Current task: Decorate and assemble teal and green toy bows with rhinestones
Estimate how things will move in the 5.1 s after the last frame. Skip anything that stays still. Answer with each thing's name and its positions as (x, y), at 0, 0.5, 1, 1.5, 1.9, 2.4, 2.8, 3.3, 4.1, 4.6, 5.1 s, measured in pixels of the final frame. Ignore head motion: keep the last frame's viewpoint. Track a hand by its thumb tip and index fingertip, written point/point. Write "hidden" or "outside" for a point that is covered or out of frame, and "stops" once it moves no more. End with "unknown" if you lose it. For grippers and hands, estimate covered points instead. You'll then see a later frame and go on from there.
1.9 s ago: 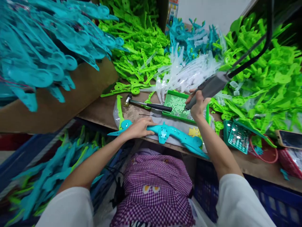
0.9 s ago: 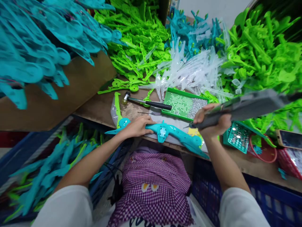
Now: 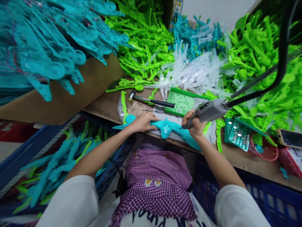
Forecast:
grey corded electric screwdriver: (207, 113) (226, 111) (206, 80) (209, 83) (230, 84) (186, 102) (179, 104) (207, 85) (234, 101) (199, 120) (198, 128)
right hand: (194, 118)/(189, 117) (209, 110)/(201, 107) (198, 81)/(192, 86) (199, 85)/(192, 89) (218, 86)/(203, 87) (174, 107)/(167, 106) (165, 109)/(164, 111) (197, 86)/(190, 90) (217, 105)/(198, 100) (185, 129)/(175, 123) (182, 133)/(177, 126)

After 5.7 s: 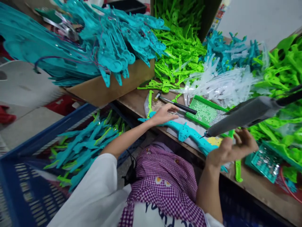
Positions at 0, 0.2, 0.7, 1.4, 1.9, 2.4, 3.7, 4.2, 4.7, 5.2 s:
teal toy bow with green and clear tips: (184, 132) (185, 130) (184, 135) (177, 167) (182, 173) (184, 137) (192, 131) stops
grey corded electric screwdriver: (243, 115) (243, 115) (243, 115) (243, 115) (243, 115) (243, 115) (261, 98) (230, 88) (227, 88) (246, 89)
left hand: (175, 116)/(176, 110) (145, 106)/(144, 103) (144, 120)/(145, 125) (145, 133)/(163, 123) (146, 141)/(161, 129) (144, 115)/(152, 119) (161, 117)/(160, 118) stops
right hand: (224, 137)/(236, 131) (163, 132)/(166, 120) (157, 127)/(155, 118) (187, 158)/(188, 149) (178, 158)/(190, 152) (160, 130)/(161, 122) (249, 111)/(250, 97) (218, 85)/(213, 92) (215, 88)/(211, 92) (229, 91)/(212, 89)

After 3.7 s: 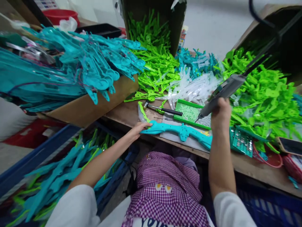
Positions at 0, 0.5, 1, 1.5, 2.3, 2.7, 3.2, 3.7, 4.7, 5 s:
grey corded electric screwdriver: (222, 95) (202, 91) (200, 91) (210, 90) (159, 101) (172, 98) (202, 96) stops
left hand: (153, 125)/(152, 126) (154, 124)/(152, 125) (154, 124)/(153, 125) (154, 125)/(153, 126) (153, 125)/(153, 124) (152, 124)/(151, 126) (148, 131)/(146, 132) (149, 130)/(148, 131) (144, 130)/(143, 130) (144, 130)/(143, 130)
right hand: (218, 105)/(216, 95) (193, 90)/(192, 95) (192, 92)/(190, 96) (201, 93)/(189, 94) (151, 106)/(152, 112) (167, 100)/(162, 104) (196, 98)/(190, 100) stops

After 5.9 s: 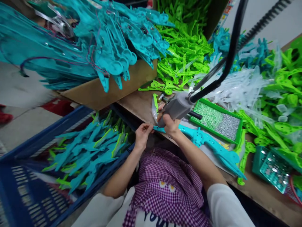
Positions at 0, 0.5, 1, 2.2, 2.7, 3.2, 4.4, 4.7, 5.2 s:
grey corded electric screwdriver: (176, 107) (166, 110) (262, 106) (287, 113) (209, 105) (201, 107) (245, 98) (275, 108) (227, 105)
left hand: (154, 126)/(151, 126) (154, 127)/(150, 128) (153, 125)/(152, 126) (180, 134)/(181, 124) (179, 132)/(179, 122) unknown
right hand: (163, 115)/(160, 117) (150, 117)/(155, 119) (252, 100)/(237, 101) (266, 114)/(243, 106) (188, 111)/(184, 111) (178, 113)/(180, 117) (232, 100)/(221, 101) (247, 116)/(221, 107) (193, 117)/(191, 117)

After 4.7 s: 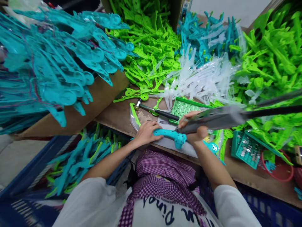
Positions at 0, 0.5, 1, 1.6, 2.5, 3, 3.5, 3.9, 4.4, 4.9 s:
teal toy bow with green and clear tips: (179, 139) (180, 137) (179, 136) (184, 137) (185, 143) (224, 169) (242, 187) (240, 193) (236, 214) (226, 177)
grey corded electric screwdriver: (215, 120) (178, 121) (227, 117) outside stops
left hand: (163, 137)/(162, 129) (161, 136)/(162, 129) (161, 134)/(161, 128) (172, 138)/(172, 132) (223, 156)/(211, 148) (238, 186)/(228, 173) (235, 181)/(219, 169) (219, 165)/(211, 147) (198, 183)/(204, 152) (240, 183)/(219, 162)
right hand: (200, 125)/(184, 114) (162, 128)/(164, 125) unknown

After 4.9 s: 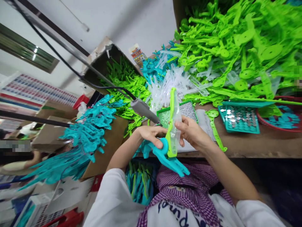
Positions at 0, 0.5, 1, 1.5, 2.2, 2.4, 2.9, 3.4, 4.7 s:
teal toy bow with green and clear tips: (147, 149) (155, 145) (158, 143) (159, 143) (162, 144) (163, 144) (166, 142) stops
grey corded electric screwdriver: (145, 111) (145, 111) (145, 111) (145, 111) (145, 111) (145, 111) (145, 111) (145, 111) (159, 103)
left hand: (160, 149)/(176, 144) (177, 146)/(189, 142) (182, 142)/(193, 140) (184, 142)/(193, 140) (193, 143)/(192, 140) (193, 141)/(194, 140) (196, 137)/(195, 135) (194, 134)/(196, 131) (192, 134)/(195, 133)
right hand: (173, 123)/(168, 123) (186, 118)/(183, 124) (212, 152)/(189, 154) (208, 154)/(193, 153) (200, 122)/(199, 125) (207, 125)/(205, 128) (203, 121)/(208, 123) (202, 119)/(206, 120) (165, 106)/(165, 107)

